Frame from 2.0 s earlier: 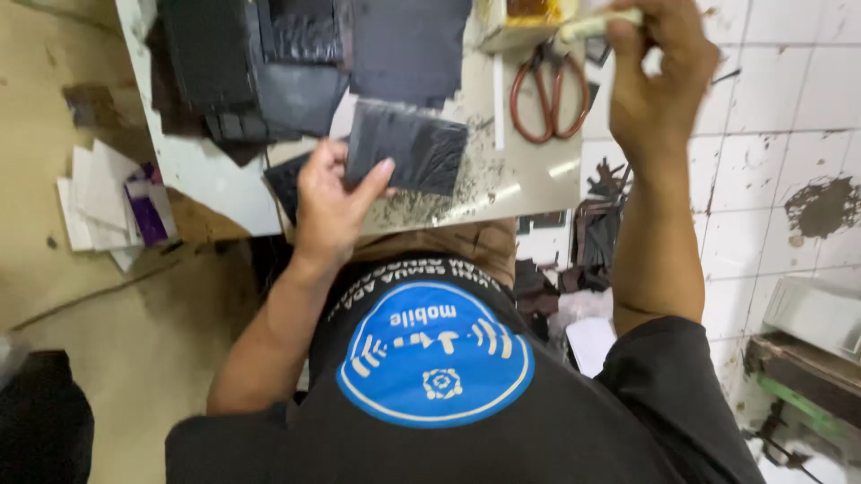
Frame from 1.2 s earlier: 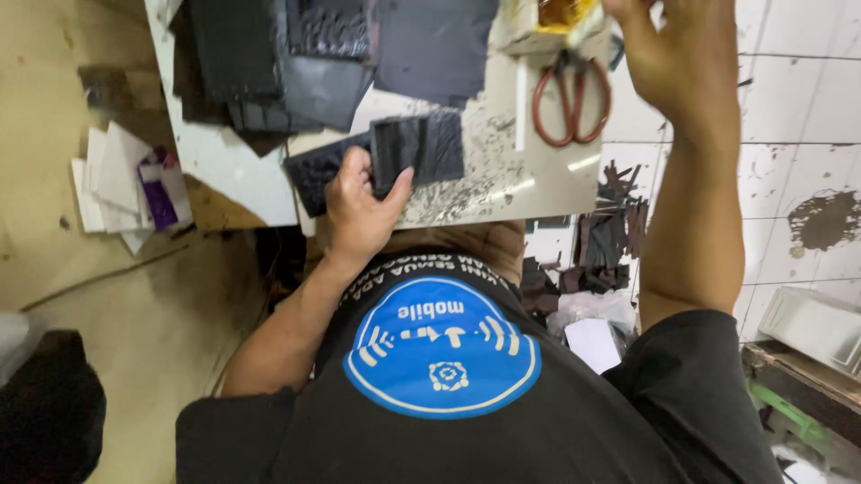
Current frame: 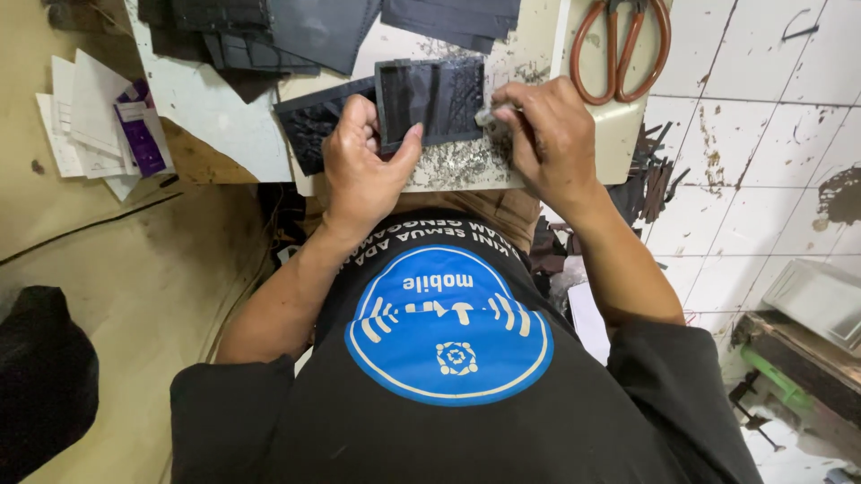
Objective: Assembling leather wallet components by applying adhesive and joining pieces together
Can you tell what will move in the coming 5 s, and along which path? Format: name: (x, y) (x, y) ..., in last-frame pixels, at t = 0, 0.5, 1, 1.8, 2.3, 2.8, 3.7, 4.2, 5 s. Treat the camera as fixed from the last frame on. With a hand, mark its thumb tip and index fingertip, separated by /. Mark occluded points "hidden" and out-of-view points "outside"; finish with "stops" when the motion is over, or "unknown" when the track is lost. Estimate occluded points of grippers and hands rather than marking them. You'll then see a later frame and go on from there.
black leather panel with glossy lining: (430, 101) (429, 114) (429, 116) outside outside stops
black leather panel with glossy lining: (312, 125) (312, 125) (312, 125) (312, 125) (395, 131) (367, 123) (424, 122) (426, 127) (431, 131)
small white glue applicator: (492, 114) (488, 139) (480, 154) (569, 168) (717, 34) outside (518, 78) (484, 78) (473, 162)
left hand: (420, 129)/(376, 138) (417, 131)/(379, 139) (416, 134)/(377, 139) outside (405, 103)/(381, 42) (377, 142)/(345, 79) (427, 123)/(418, 102) (443, 115)/(423, 84) (444, 118)/(424, 84)
right hand: (501, 106)/(495, 97) (493, 138)/(491, 130) (482, 161)/(485, 146) (597, 175)/(590, 157) (755, 32)/(750, 33) outside outside/(580, 4) (494, 60)/(493, 63) (481, 163)/(479, 156)

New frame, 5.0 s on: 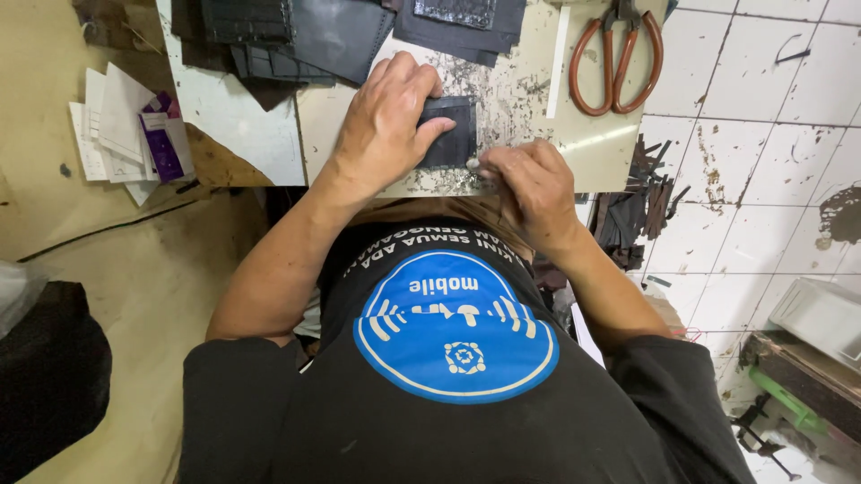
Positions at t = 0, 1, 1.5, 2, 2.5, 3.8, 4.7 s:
black leather panel with glossy lining: (439, 136) (432, 118) (433, 118) (434, 121) (433, 121) (418, 110) (417, 111)
small white glue applicator: (478, 165) outside (539, 56) (480, 61) (476, 128) (465, 66) (469, 132)
left hand: (451, 127)/(433, 94) (421, 100)/(390, 89) (427, 104)/(391, 94) (422, 107)/(393, 96) (422, 106)/(391, 97) (418, 131)/(403, 135) (418, 131)/(396, 133)
right hand: (486, 167)/(484, 160) outside (550, 43)/(542, 38) (485, 47)/(483, 37) (481, 121)/(479, 112) (475, 61)/(471, 50) (476, 141)/(474, 130)

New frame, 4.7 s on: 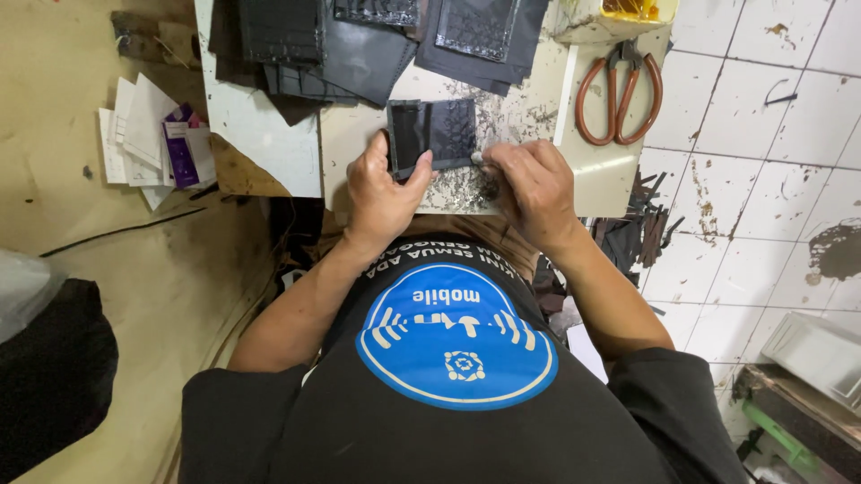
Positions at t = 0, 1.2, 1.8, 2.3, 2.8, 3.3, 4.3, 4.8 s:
black leather panel with glossy lining: (432, 136) (418, 152) (302, 162) (286, 146) (288, 158) stops
small white glue applicator: (480, 157) (677, 166) (600, 113) (584, 85) (604, 91) (611, 92) (612, 98) (609, 108)
left hand: (431, 154)/(412, 155) (422, 181)/(410, 162) (283, 175)/(265, 182) (252, 163)/(242, 160) (242, 205)/(230, 190) (359, 224)/(357, 200) unknown
right hand: (486, 166)/(485, 156) (707, 182)/(711, 176) (623, 133)/(626, 135) (593, 117)/(607, 118) (616, 122)/(628, 126) (620, 125)/(630, 130) (613, 122)/(609, 124) (606, 138)/(602, 138)

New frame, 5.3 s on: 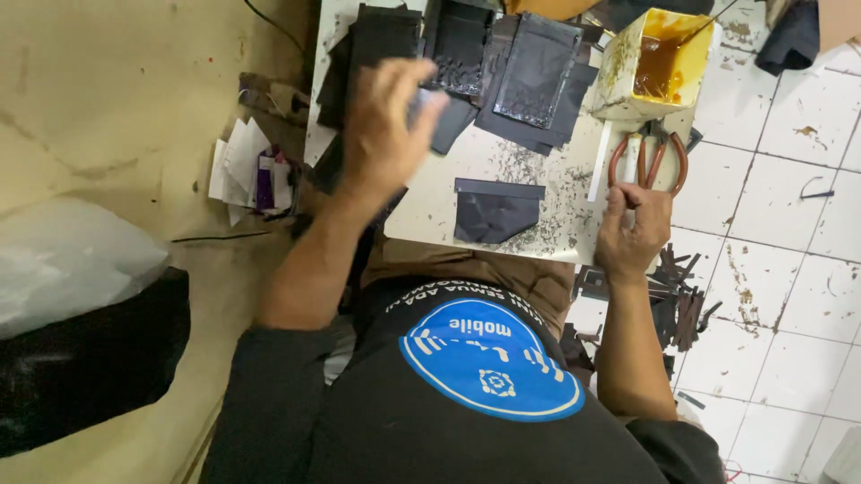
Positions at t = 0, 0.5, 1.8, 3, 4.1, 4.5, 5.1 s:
black tapered pocket piece with leather top band: (498, 211) (498, 211) (496, 196) (495, 169) stops
black leather card-slot panel: (383, 44) (377, 73) (630, 192) (496, 189) (495, 181) stops
left hand: (437, 98)/(425, 70) (367, 51)/(342, 37) (489, 171)/(495, 159) (456, 177)/(450, 185) (455, 170)/(442, 185) stops
right hand: (615, 190)/(616, 190) (523, 230)/(538, 216) (663, 230)/(682, 239) (542, 188)/(562, 186) (534, 183)/(544, 173) stops

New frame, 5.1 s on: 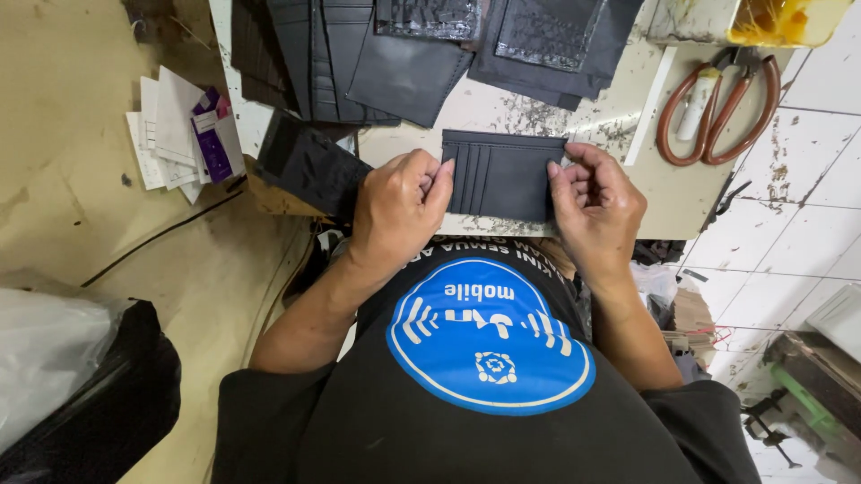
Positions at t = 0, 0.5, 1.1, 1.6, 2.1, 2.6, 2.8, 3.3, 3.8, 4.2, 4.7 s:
thin white strip: (648, 106) (648, 106) (663, 88) (645, 138) (633, 142) (627, 146) (618, 151) (604, 155) stops
left hand: (448, 167)/(432, 184) (449, 165)/(433, 187) (513, 181)/(507, 164) (545, 186)/(547, 161) (548, 194)/(546, 161) (551, 212)/(551, 166) (551, 212)/(551, 167) (545, 218)/(551, 164) (548, 223)/(556, 161) stops
right hand: (554, 163)/(566, 148) (553, 166)/(567, 152) (663, 112)/(666, 101) (638, 154)/(635, 142) (641, 149)/(636, 136) (633, 152)/(636, 138) (629, 155)/(627, 138) (606, 151)/(614, 129) (602, 146)/(606, 126) stops

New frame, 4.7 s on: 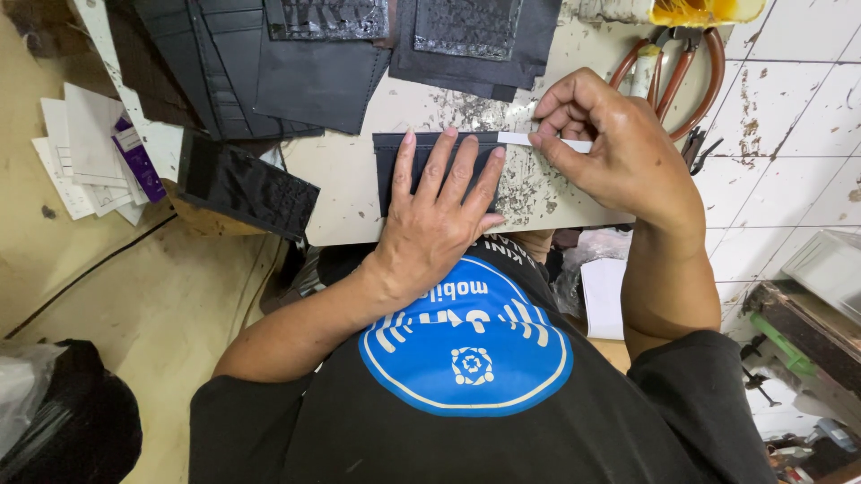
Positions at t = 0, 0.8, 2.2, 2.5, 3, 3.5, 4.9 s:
thin white strip: (545, 142) (544, 141) (427, 148) (428, 147) (427, 148) (427, 148) (570, 131)
left hand: (506, 219)/(502, 152) (515, 214)/(499, 151) (395, 179)/(360, 142) (397, 188)/(367, 156) (405, 194)/(373, 157) (407, 197)/(375, 159) (415, 192)/(390, 148)
right hand: (536, 137)/(541, 117) (536, 136)/(540, 115) (406, 146)/(409, 135) (406, 145)/(411, 135) (402, 145)/(408, 139) (403, 147)/(408, 138) (494, 191)/(497, 173)

